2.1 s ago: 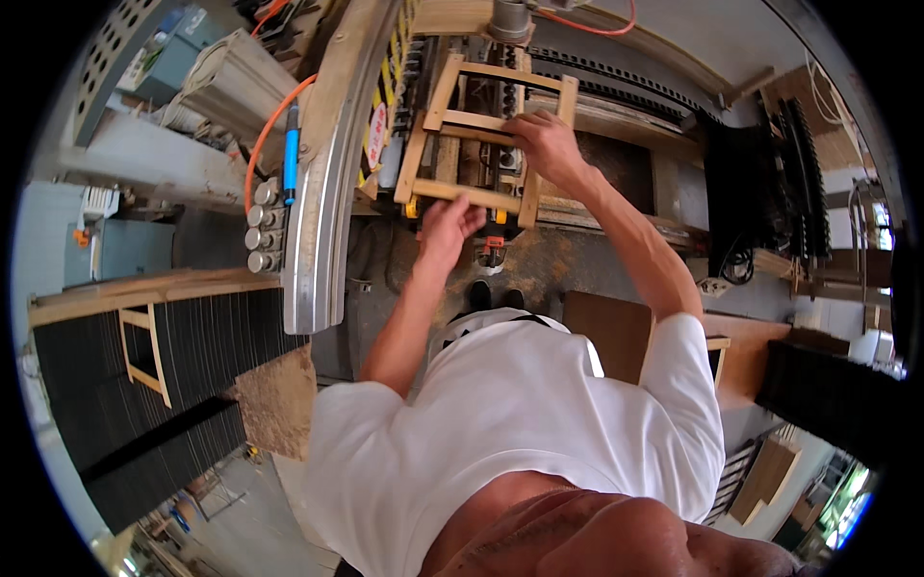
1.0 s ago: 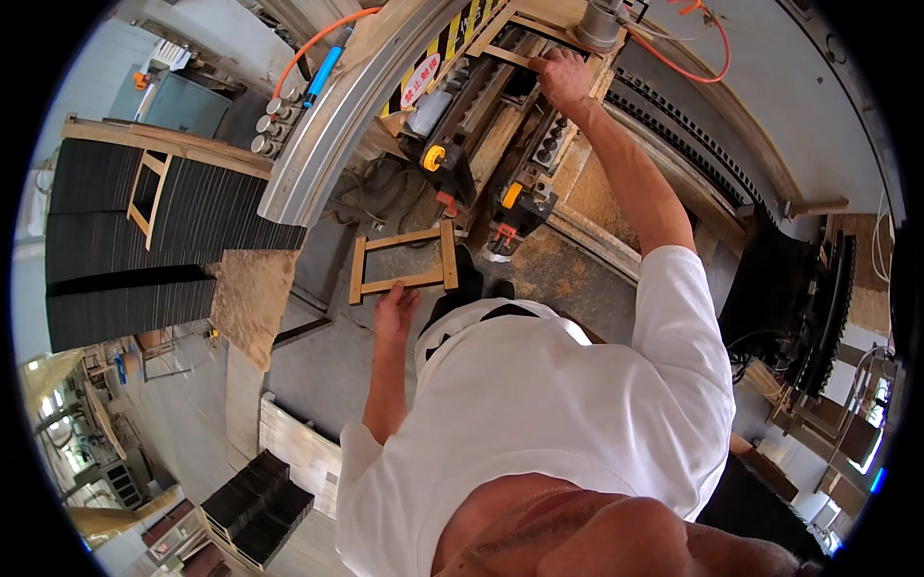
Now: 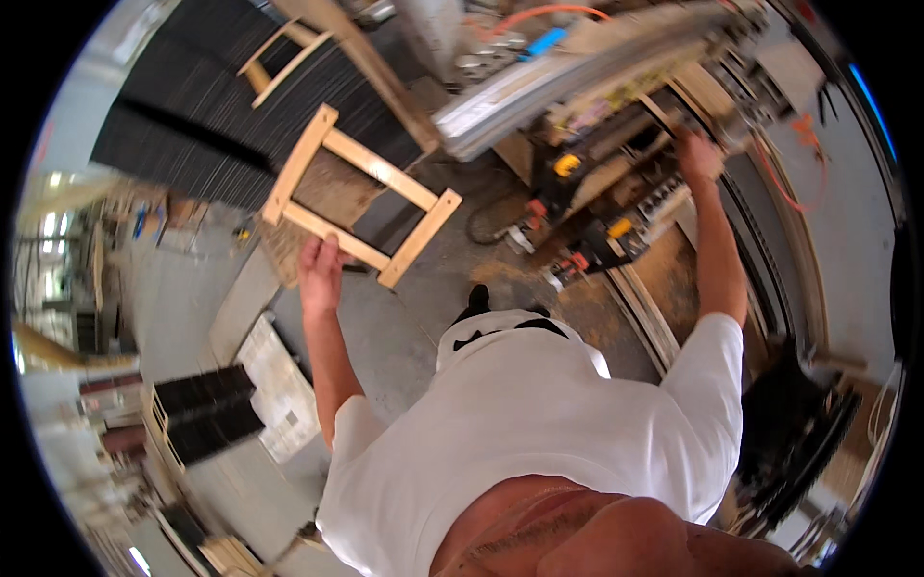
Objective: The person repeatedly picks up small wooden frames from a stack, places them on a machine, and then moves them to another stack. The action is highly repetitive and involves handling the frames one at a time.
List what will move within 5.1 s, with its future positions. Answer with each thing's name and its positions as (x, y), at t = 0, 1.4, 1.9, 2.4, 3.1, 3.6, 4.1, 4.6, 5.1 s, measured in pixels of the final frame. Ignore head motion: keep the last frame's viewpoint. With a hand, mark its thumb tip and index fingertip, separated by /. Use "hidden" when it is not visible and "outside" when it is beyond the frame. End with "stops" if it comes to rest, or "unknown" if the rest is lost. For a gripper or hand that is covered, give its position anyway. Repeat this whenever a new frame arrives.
small wooden frame: (361, 195) (282, 50) stops
small wooden frame: (679, 115) hidden (682, 118) (682, 118) (645, 162) (542, 220) (491, 234) (477, 243) (411, 217)
small wooden frame: (629, 505) (629, 505) (619, 499) (637, 506) (706, 211) (674, 125) (677, 113) stops
left hand: (329, 236)/(336, 227) (298, 68)/(295, 51) (398, 162)/(410, 160) (632, 156)/(631, 157) (627, 174)/(629, 181) (512, 238)/(518, 244) (471, 253)/(475, 257) (465, 261)/(468, 265) (389, 245)/(396, 240)
right hand: (683, 141)/(681, 128) (608, 362)/(613, 361) (611, 489)/(622, 494) (616, 504)/(627, 504) (687, 241)/(693, 227) (663, 152)/(661, 134) (672, 138)/(665, 122) stops

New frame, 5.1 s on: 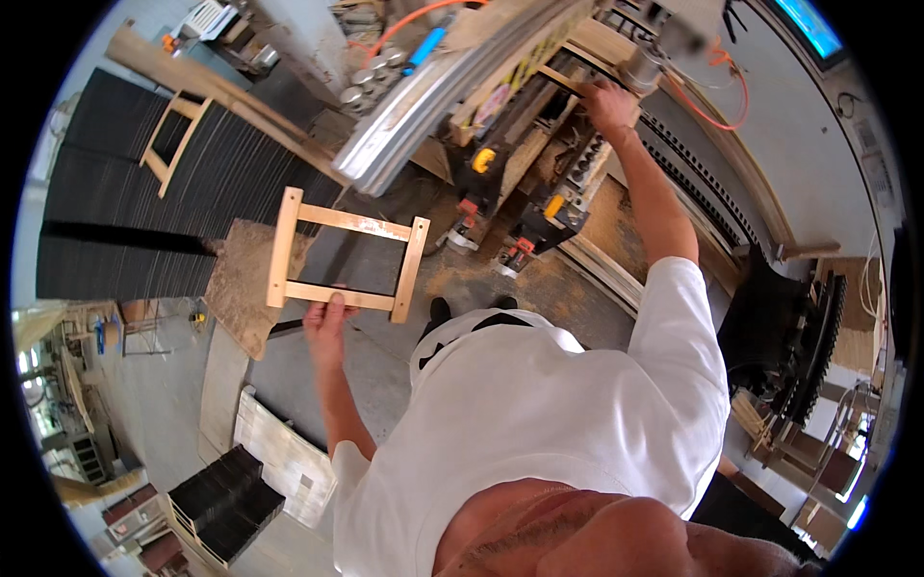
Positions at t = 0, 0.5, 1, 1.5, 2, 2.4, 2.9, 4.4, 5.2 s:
small wooden frame: (348, 260) (154, 180) (182, 130) (176, 128) (174, 125) (170, 136) stops
small wooden frame: (585, 72) (590, 82) (590, 82) (590, 82) (590, 82) (590, 82) (590, 82) (436, 243) (412, 258)
small wooden frame: (641, 461) (641, 461) (641, 461) (641, 461) (641, 461) (638, 458) (676, 412) (583, 76) (587, 74)
left hand: (335, 294)/(341, 287) (132, 218)/(143, 211) (152, 150)/(154, 159) (198, 135)/(184, 125) (175, 125)/(150, 120) (465, 241)/(466, 226) (572, 93)/(568, 105) (419, 270)/(424, 273) (403, 286)/(408, 288)
right hand: (586, 99)/(580, 86) (485, 127)/(491, 116) (516, 257)/(520, 249) (544, 303)/(547, 297) (639, 400)/(649, 395) (615, 457)/(624, 457) (647, 423)/(659, 417) (581, 103)/(574, 90) (581, 103)/(574, 89)

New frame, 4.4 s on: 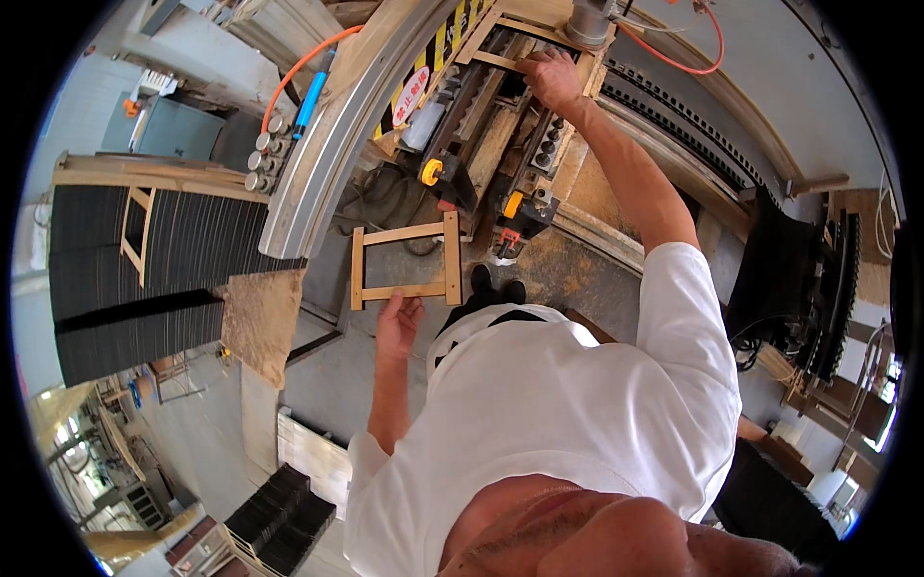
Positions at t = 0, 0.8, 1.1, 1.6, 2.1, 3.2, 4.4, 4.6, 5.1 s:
small wooden frame: (406, 263) (387, 282) (300, 301) (117, 269) (136, 227) stops
small wooden frame: (523, 49) (526, 46) (520, 46) (533, 51) (533, 51) (533, 51) (491, 153) (460, 199) (431, 244)
small wooden frame: (649, 452) (649, 452) (649, 452) (649, 452) (649, 452) (660, 442) (529, 91) (510, 78) (528, 48)
left hand: (397, 291)/(403, 292) (384, 310)/(391, 310) (298, 343)/(305, 337) (114, 299)/(121, 292) (114, 248)/(119, 251) (461, 267)/(464, 260) (475, 179)/(483, 182) (441, 227)/(453, 228) (413, 275)/(422, 275)
right hand: (529, 78)/(518, 66) (528, 78)/(517, 66) (536, 75)/(525, 63) (464, 115)/(466, 105) (496, 237)/(498, 229) (646, 433)/(657, 428) (540, 131)/(528, 113) (522, 112)/(507, 96) (534, 80)/(518, 63)

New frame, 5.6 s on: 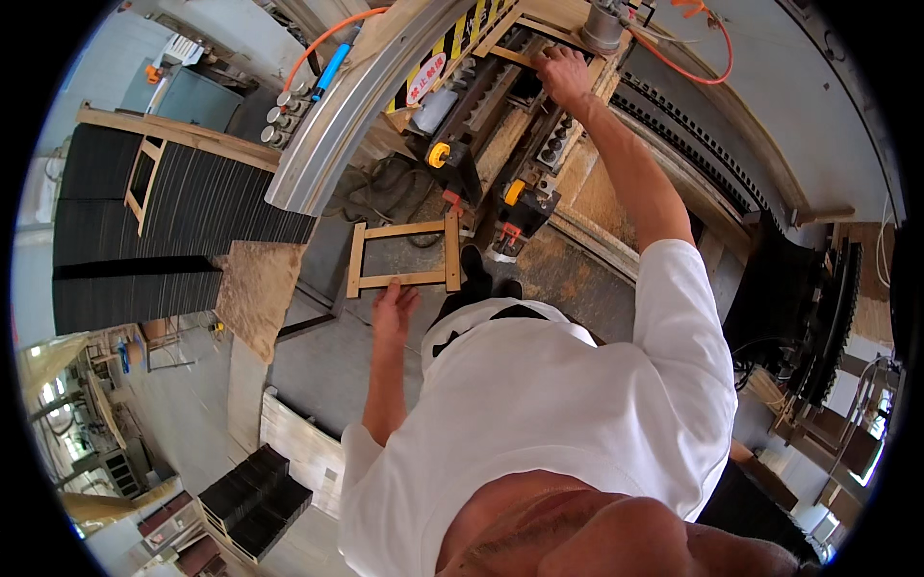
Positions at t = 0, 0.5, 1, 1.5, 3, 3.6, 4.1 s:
small wooden frame: (404, 255) (396, 262) (271, 274) (127, 208) (136, 184) stops
left hand: (394, 280)/(401, 281) (389, 284)/(394, 287) (262, 315)/(271, 309) (116, 239)/(124, 232) (149, 207)/(146, 205) (170, 255)/(177, 237) (149, 252)/(165, 235)
right hand: (543, 72)/(535, 59) (542, 74)/(541, 63) (553, 73)/(557, 69) (460, 126)/(465, 118) (505, 348)/(509, 348) (467, 375)/(473, 370) (467, 409)/(474, 402)

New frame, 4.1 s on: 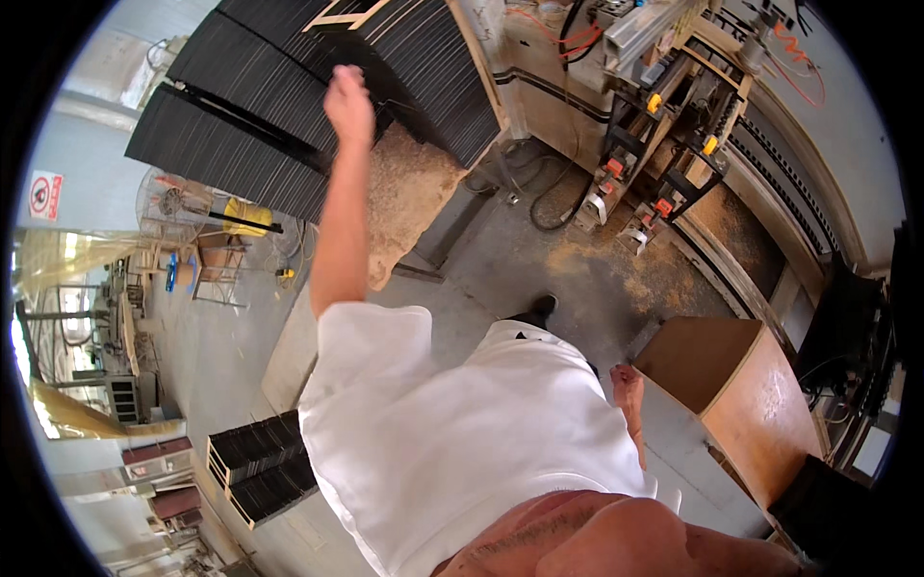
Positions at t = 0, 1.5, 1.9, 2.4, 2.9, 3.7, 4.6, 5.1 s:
left hand: (343, 70)/(361, 71) (284, 19)/(335, 7) (284, 12)/outside (289, 9)/outside (296, 38)/(325, 33) (693, 295)/(681, 293) (834, 439)/(817, 442) (829, 451)/(820, 458)
right hand: (611, 369)/(615, 366) (497, 78)/(531, 88) (338, 51)/(386, 5) (335, 51)/(382, 6) (469, 116)/(514, 104) (668, 443)/(654, 431) (777, 528)/(780, 513) (776, 526)/(779, 517)

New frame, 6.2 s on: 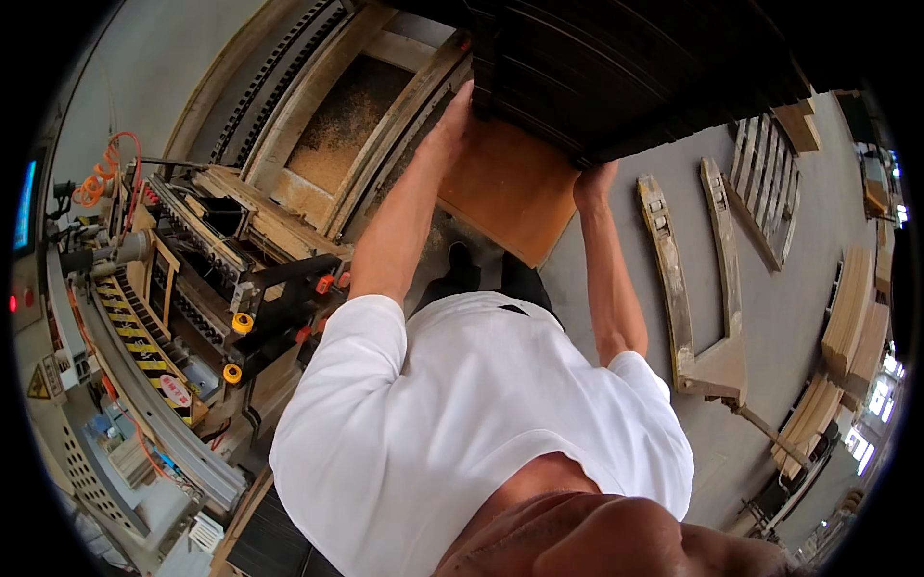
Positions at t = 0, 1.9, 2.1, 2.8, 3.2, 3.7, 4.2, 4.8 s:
small wooden frame: (156, 280) (156, 280) (166, 269) (268, 386) (311, 420) (348, 411) (354, 412) (356, 434)
small wooden frame: hidden hidden (134, 310) (176, 301) (166, 285) (176, 282) (163, 286) (159, 280)
tall stack of black-edged wooden frames: (621, 72) (181, 515) (181, 515) (181, 515) (181, 515) (181, 515) (181, 515) hidden
left hand: (481, 80)/(500, 86) (173, 286)/(185, 276) (174, 276)/(183, 268) (297, 398)/(296, 384) (341, 428)/(340, 419) (371, 412)/(373, 406) (371, 411)/(375, 405) (377, 431)/(379, 425)

